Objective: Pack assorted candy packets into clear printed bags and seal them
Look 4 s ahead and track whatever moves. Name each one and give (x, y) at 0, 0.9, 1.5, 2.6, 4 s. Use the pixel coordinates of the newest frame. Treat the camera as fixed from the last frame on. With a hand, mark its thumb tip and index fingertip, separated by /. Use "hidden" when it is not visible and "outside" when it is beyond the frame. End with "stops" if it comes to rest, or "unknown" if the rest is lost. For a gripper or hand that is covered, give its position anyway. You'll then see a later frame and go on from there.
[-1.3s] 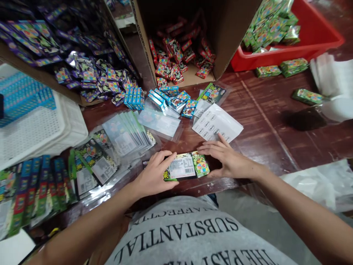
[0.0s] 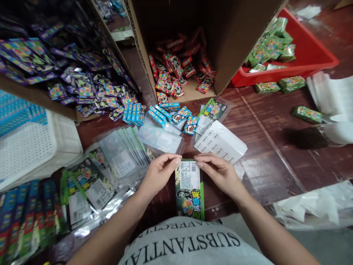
clear bag with green and black printed card: (190, 188) (197, 188) (194, 183) (194, 183) (196, 201)
white sticker label sheet: (221, 144) (214, 153) (223, 146) (233, 145) (222, 153)
left hand: (180, 160)/(181, 157) (196, 161)/(193, 162) (218, 141)/(222, 135) (223, 129)/(218, 137) (198, 175)/(193, 173)
right hand: (199, 166)/(195, 160) (208, 131)/(213, 131) (221, 141)/(218, 138) (230, 126)/(235, 106) (199, 171)/(196, 143)

